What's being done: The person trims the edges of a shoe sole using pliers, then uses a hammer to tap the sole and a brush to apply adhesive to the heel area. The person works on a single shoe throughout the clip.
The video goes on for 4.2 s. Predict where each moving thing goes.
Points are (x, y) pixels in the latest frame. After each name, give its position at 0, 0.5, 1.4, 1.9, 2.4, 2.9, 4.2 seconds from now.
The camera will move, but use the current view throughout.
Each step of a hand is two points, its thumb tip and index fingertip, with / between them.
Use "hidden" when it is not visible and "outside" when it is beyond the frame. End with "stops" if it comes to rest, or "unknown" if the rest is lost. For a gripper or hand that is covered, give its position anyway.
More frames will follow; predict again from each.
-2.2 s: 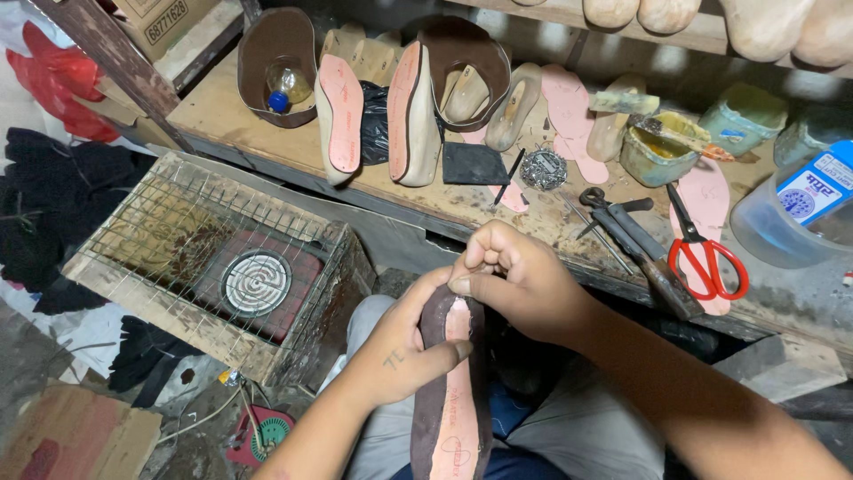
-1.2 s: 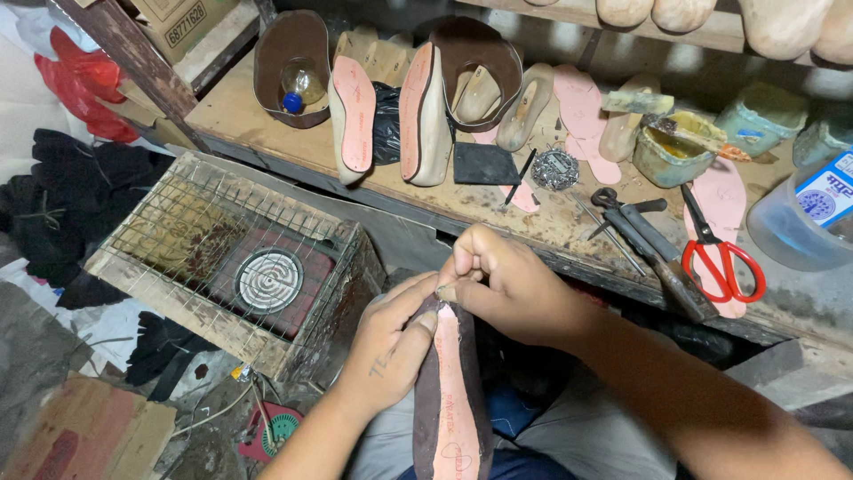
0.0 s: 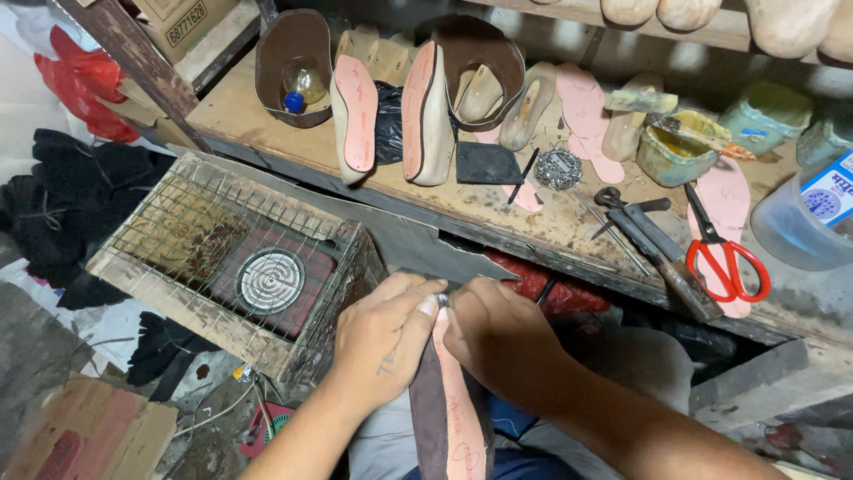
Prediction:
left hand: (427, 304)/(441, 286) (424, 303)/(445, 286) (464, 342)/(463, 294) (462, 341)/(462, 292) (463, 334)/(459, 305) (455, 329)/(461, 290) (404, 323)/(411, 320)
right hand: (449, 330)/(459, 320) (460, 324)/(464, 314) (484, 333)/(464, 307) (481, 315)/(454, 298) (471, 331)/(454, 305) (482, 336)/(482, 323) (445, 336)/(439, 312)

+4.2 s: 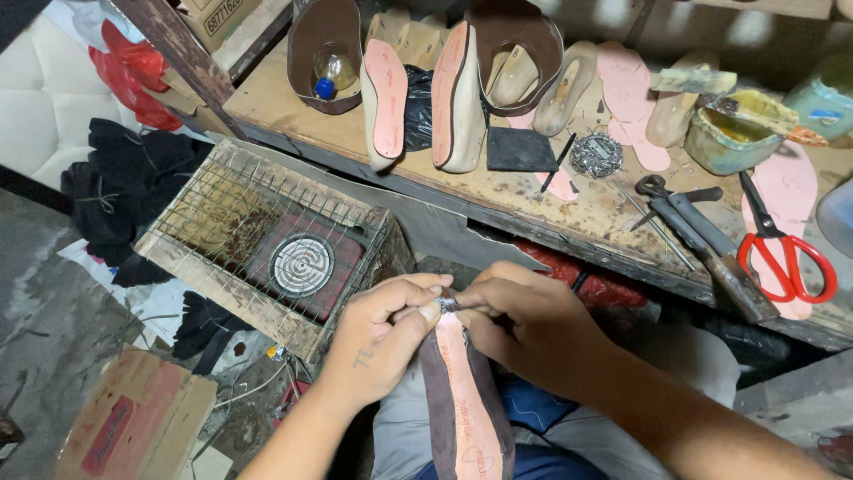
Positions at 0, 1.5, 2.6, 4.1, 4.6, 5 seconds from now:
brown shoe on a last with pink insole: (464, 397) (469, 404) (471, 400) (476, 391) (489, 390) (478, 386)
left hand: (429, 313)/(436, 310) (436, 309)/(446, 301) (455, 314)/(450, 295) (464, 328)/(462, 277) (497, 349)/(483, 269) (482, 338)/(462, 272)
right hand: (470, 328)/(464, 303) (478, 315)/(472, 301) (486, 315)/(487, 312) (491, 307)/(483, 285) (506, 309)/(476, 288) (487, 308)/(474, 283)

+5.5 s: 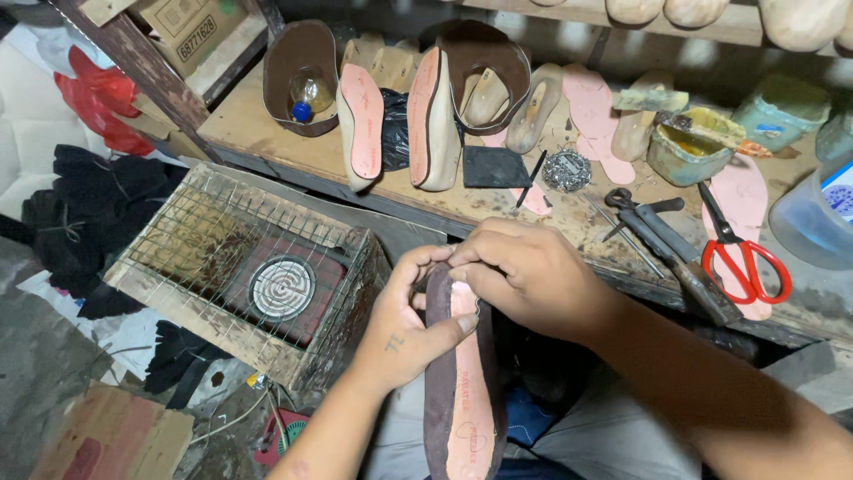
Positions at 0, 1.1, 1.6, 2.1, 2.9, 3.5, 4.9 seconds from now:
brown shoe on a last with pink insole: (464, 381) (317, 281) (298, 275) (291, 283) (419, 340) (389, 350) (397, 339)
left hand: (469, 326)/(450, 256) (348, 289)/(326, 250) (329, 285)/(300, 243) (305, 294)/(290, 252) (353, 306)/(379, 268) (318, 300)/(363, 291) (352, 339)/(343, 293)
right hand: (468, 277)/(461, 264) (488, 299)/(471, 275) (466, 271)/(449, 259) (452, 285)/(434, 275) (439, 270)/(432, 246) (693, 151)/(712, 137) (717, 126)/(725, 117)

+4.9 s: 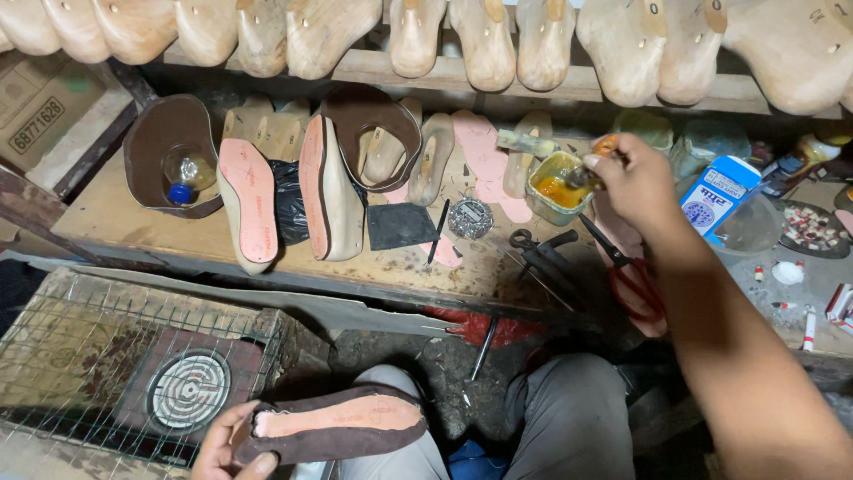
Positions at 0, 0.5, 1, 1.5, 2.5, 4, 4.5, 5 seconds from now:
brown shoe on a last with pink insole: (333, 423) (338, 436) (354, 400) (437, 364) (413, 366) (422, 458) (413, 476) outside
orange-handled glue brush: (592, 163) (565, 172) (618, 164) outside outside (425, 471) (425, 461) (429, 453)
left hand: (280, 438)/(263, 385) (302, 465)/(288, 397) (325, 464)/(297, 405) (413, 437)/(376, 365) (403, 432)/(362, 365) (377, 450)/(358, 376) (356, 428)/(355, 373) (351, 420)/(375, 377)
right hand: (592, 158)/(596, 149) (558, 174)/(563, 163) (634, 150)/(638, 148) (458, 469)/(474, 463) (415, 464)/(415, 440) (445, 437)/(442, 425) (450, 440)/(442, 428) (447, 425)/(447, 418)

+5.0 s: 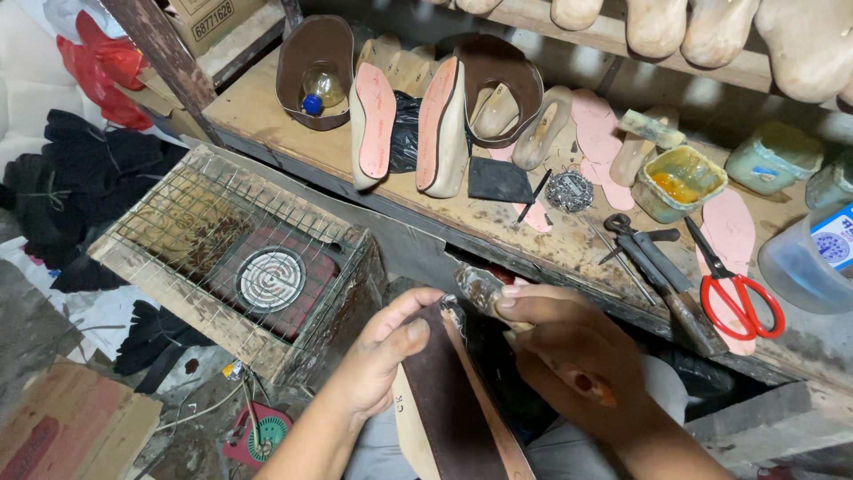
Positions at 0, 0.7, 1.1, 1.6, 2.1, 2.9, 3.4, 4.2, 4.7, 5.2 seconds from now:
brown shoe on a last with pink insole: (460, 397) (454, 399) (453, 402) (451, 402) (417, 391) (412, 365) (445, 376) (439, 381) (438, 387) (459, 385)
orange-handled glue brush: (530, 333) (525, 347) (535, 363) (531, 361) (719, 186) (711, 172) (551, 364) (521, 321) (530, 304) (531, 331)
left hand: (423, 326)/(447, 302) (421, 332)/(437, 304) (433, 339)/(440, 308) (433, 345)/(442, 313) (387, 329)/(414, 310) (360, 303)/(390, 276) (424, 320)/(425, 278) (403, 283)/(434, 268) (409, 299)/(441, 284) (416, 310)/(434, 276)
right hand: (515, 351)/(523, 339) (511, 365)/(511, 347) (519, 381)/(517, 361) (516, 377)/(514, 363) (699, 195)/(717, 180) (709, 177)/(719, 162) (521, 360)/(525, 346) (494, 325)/(498, 310) (503, 310)/(509, 295) (496, 334)/(515, 309)

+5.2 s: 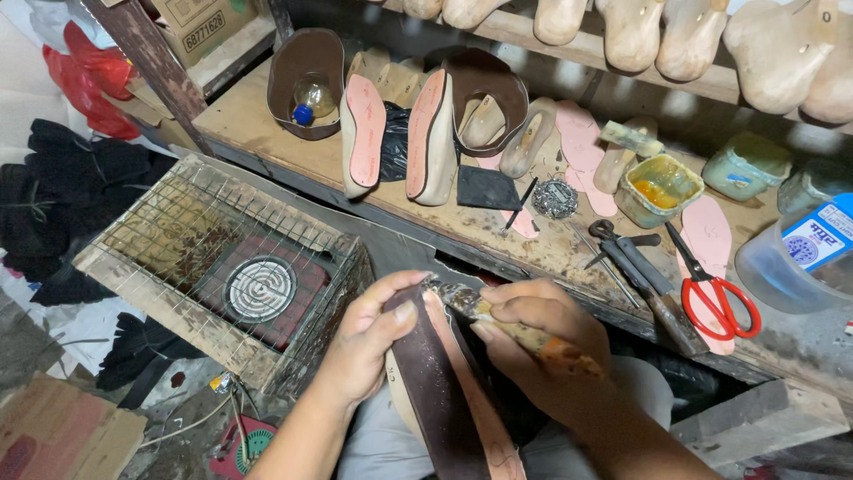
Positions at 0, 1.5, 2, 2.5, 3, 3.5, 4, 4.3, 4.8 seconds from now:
brown shoe on a last with pink insole: (450, 389) (459, 391) (453, 356) (451, 341) (447, 336) (427, 316) (392, 375) (393, 377) (400, 364)
orange-handled glue brush: (520, 333) (571, 279) (516, 312) (513, 309) (509, 313) (519, 346) (715, 173) (671, 176) (672, 170)
left hand: (407, 315)/(425, 282) (438, 352)/(451, 294) (453, 367)/(447, 286) (461, 369)/(446, 287) (459, 365)/(450, 293) (430, 333)/(418, 269) (331, 309)/(355, 271) (347, 326)/(369, 300) (360, 304)/(389, 291)
right hand: (487, 336)/(505, 312) (544, 292)/(531, 284) (467, 350)/(473, 328) (466, 349)/(482, 331) (461, 353)/(481, 331) (477, 366)/(512, 362) (684, 179)/(710, 170) (661, 181)/(672, 168) (654, 173)/(669, 163)

